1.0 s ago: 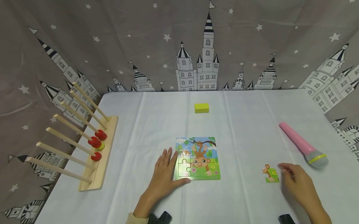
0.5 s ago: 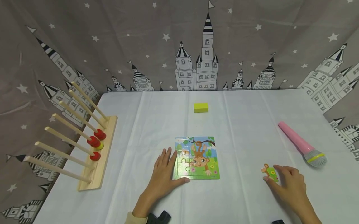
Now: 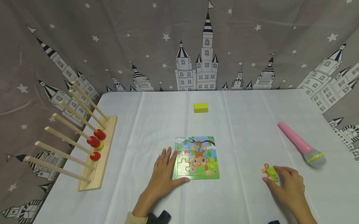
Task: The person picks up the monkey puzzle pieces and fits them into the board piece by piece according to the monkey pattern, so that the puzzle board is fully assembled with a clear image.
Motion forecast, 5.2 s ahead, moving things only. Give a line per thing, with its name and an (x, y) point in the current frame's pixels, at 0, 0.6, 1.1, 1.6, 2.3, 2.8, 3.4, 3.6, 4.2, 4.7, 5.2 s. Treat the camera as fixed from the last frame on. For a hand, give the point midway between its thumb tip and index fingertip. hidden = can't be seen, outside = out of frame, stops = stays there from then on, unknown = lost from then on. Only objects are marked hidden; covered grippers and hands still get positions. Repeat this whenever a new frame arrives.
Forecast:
green monkey puzzle piece: (270, 173) (271, 173) (271, 174) (264, 174) (232, 172) (211, 167) stops
right hand: (263, 172) (258, 170) (256, 172) (249, 173) (218, 173) (203, 165) (202, 162) stops

